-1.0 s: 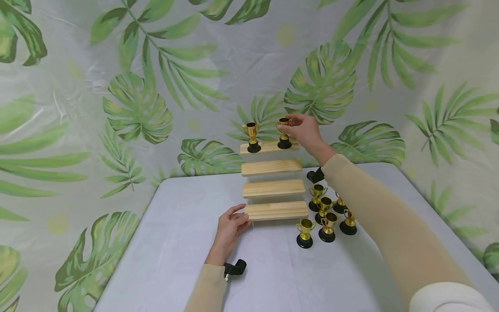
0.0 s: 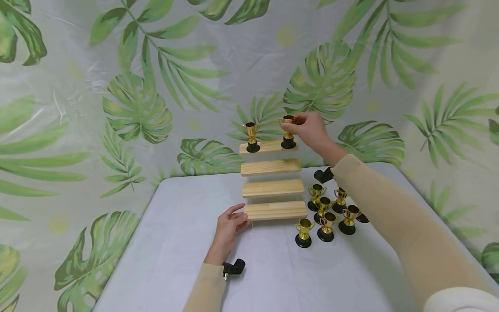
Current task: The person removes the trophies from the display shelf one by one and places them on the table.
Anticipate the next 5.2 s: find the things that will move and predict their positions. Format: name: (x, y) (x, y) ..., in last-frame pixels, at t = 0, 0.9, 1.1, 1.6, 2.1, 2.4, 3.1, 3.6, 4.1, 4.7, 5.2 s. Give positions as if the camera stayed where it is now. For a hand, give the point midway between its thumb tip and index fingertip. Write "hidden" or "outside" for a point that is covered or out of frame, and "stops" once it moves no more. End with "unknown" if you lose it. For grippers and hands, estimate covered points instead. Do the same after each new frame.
small gold trophy with black base: (288, 133) (306, 137) (312, 140) (332, 155) (355, 174) (370, 186) (382, 213) (376, 226) stops
right hand: (288, 123) (305, 123) (310, 128) (330, 141) (355, 161) (370, 173) (382, 201) (377, 215) stops

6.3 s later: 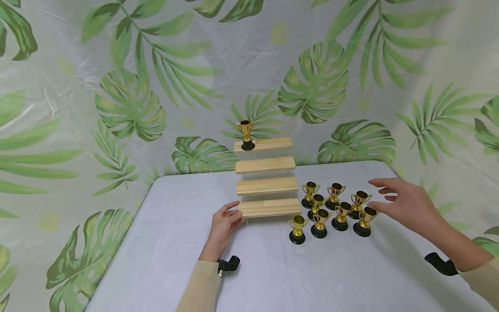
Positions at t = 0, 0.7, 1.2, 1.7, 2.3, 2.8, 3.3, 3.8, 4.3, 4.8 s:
small gold trophy with black base: (246, 136) (246, 136) (246, 136) (246, 136) (246, 136) (246, 136) (247, 136) (248, 136) (251, 134) (258, 134)
right hand: (369, 193) (345, 177) (326, 163) (299, 149) (268, 131) (254, 122) (245, 126) (247, 128) (250, 125) (257, 125)

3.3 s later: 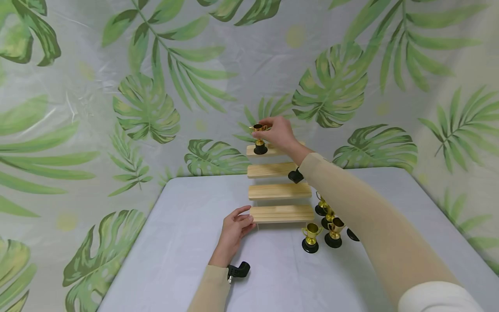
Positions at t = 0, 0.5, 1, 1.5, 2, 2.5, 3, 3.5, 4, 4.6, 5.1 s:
small gold trophy with black base: (260, 140) (260, 139) (263, 137) (271, 138) (281, 140) (305, 148) (335, 160) (353, 181) (366, 210) (360, 240) (357, 249)
right hand: (258, 129) (260, 131) (263, 128) (270, 128) (279, 132) (304, 137) (334, 150) (353, 171) (366, 199) (361, 230) (358, 239)

